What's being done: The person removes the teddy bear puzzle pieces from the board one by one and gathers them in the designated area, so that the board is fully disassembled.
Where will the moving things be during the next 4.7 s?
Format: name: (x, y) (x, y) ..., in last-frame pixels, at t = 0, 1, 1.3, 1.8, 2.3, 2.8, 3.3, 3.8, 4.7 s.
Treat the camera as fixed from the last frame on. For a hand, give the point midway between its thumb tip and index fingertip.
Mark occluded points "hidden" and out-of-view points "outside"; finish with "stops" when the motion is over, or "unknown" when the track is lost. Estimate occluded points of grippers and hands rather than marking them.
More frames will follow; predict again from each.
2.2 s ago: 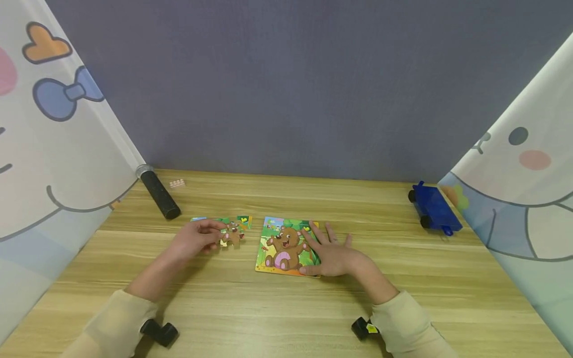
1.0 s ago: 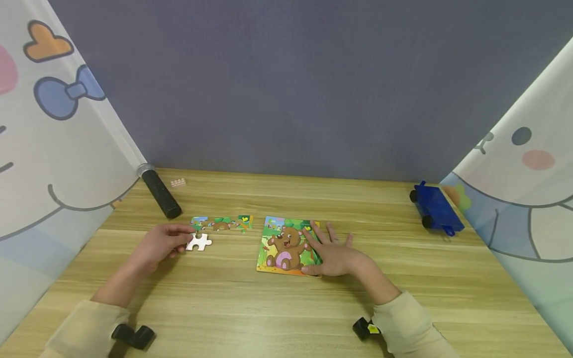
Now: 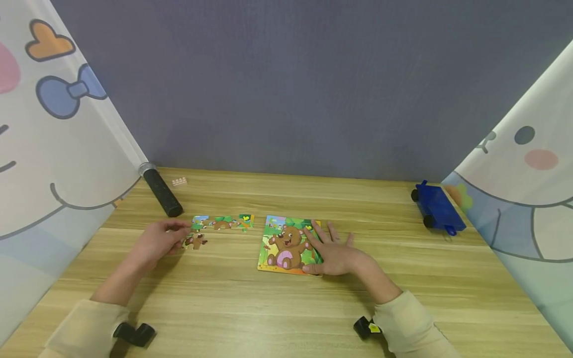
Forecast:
left hand: (185, 232) (236, 238) (251, 241) (274, 245) (285, 243) (289, 241) stops

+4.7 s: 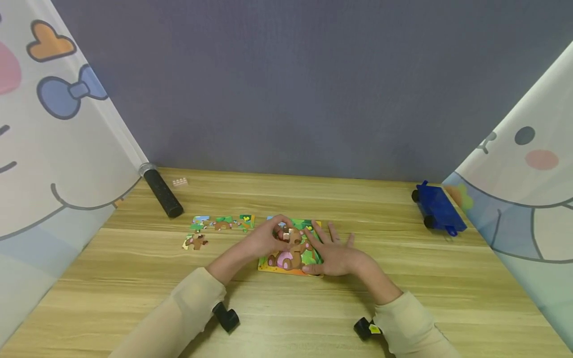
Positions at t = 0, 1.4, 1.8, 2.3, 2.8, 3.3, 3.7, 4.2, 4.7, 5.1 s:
puzzle piece with bear mouth and chest: (292, 241) (281, 239) (276, 241) (256, 245) (241, 247) (227, 247) (218, 245) stops
left hand: (291, 242) (278, 232) (270, 235) (251, 238) (235, 239) (222, 241) (214, 238) (213, 238) (219, 231) (239, 235)

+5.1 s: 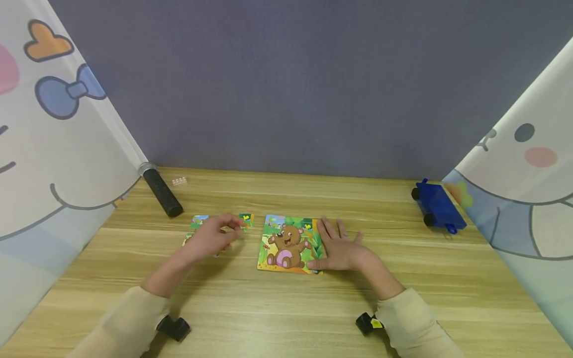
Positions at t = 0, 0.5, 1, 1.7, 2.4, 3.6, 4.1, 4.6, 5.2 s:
puzzle piece with bear paw and green leaves: (310, 242) (310, 242) (310, 242) (310, 242) (310, 242) (308, 242) (305, 240) (289, 237) (268, 237)
left hand: (239, 234) (269, 241) (288, 247) (301, 245) (302, 245) (301, 242) (298, 238) (280, 237) (258, 236)

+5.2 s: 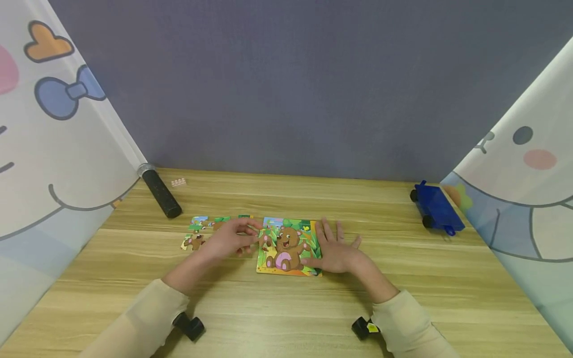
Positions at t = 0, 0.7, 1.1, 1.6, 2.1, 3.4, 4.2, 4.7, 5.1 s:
puzzle piece with bear paw and green leaves: (267, 238) (246, 240) (242, 241) stops
yellow corner puzzle piece with bear foot: (270, 260) (270, 260) (270, 260) (270, 260) (270, 260) (270, 260) (274, 256) (271, 252) (262, 249)
left hand: (257, 238) (234, 239) (229, 240) (229, 239) (235, 241) (273, 258) (271, 256) (266, 247) (258, 243)

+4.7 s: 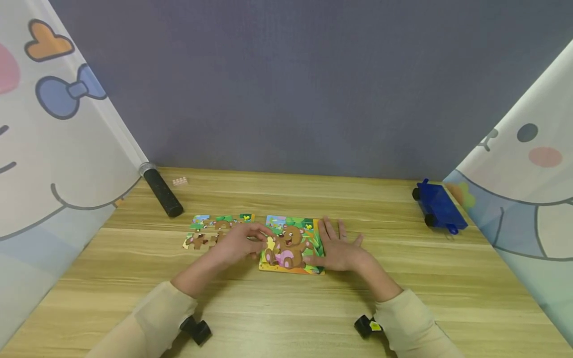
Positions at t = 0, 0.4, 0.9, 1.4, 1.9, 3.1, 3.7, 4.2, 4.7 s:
yellow corner puzzle piece with bear foot: (273, 252) (264, 248) (248, 249) (233, 253) (216, 257) (185, 265) stops
left hand: (268, 246) (259, 243) (243, 243) (226, 247) (211, 249) (182, 258) (182, 253) (214, 257) (243, 257)

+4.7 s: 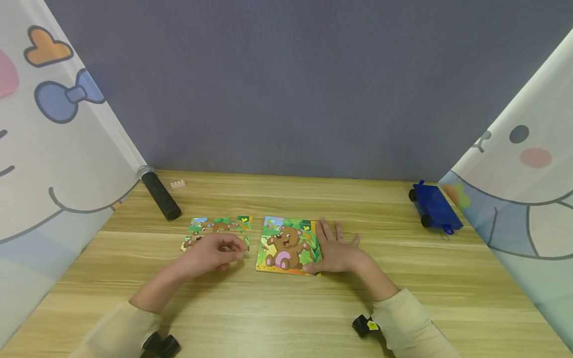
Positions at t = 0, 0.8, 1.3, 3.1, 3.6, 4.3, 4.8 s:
puzzle piece with pink belly and brown leg: (289, 261) (289, 261) (289, 261) (288, 258) (278, 257) (257, 257) (242, 259)
left hand: (240, 259) (277, 259) (281, 264) (280, 257) (268, 255) (246, 257) (232, 258)

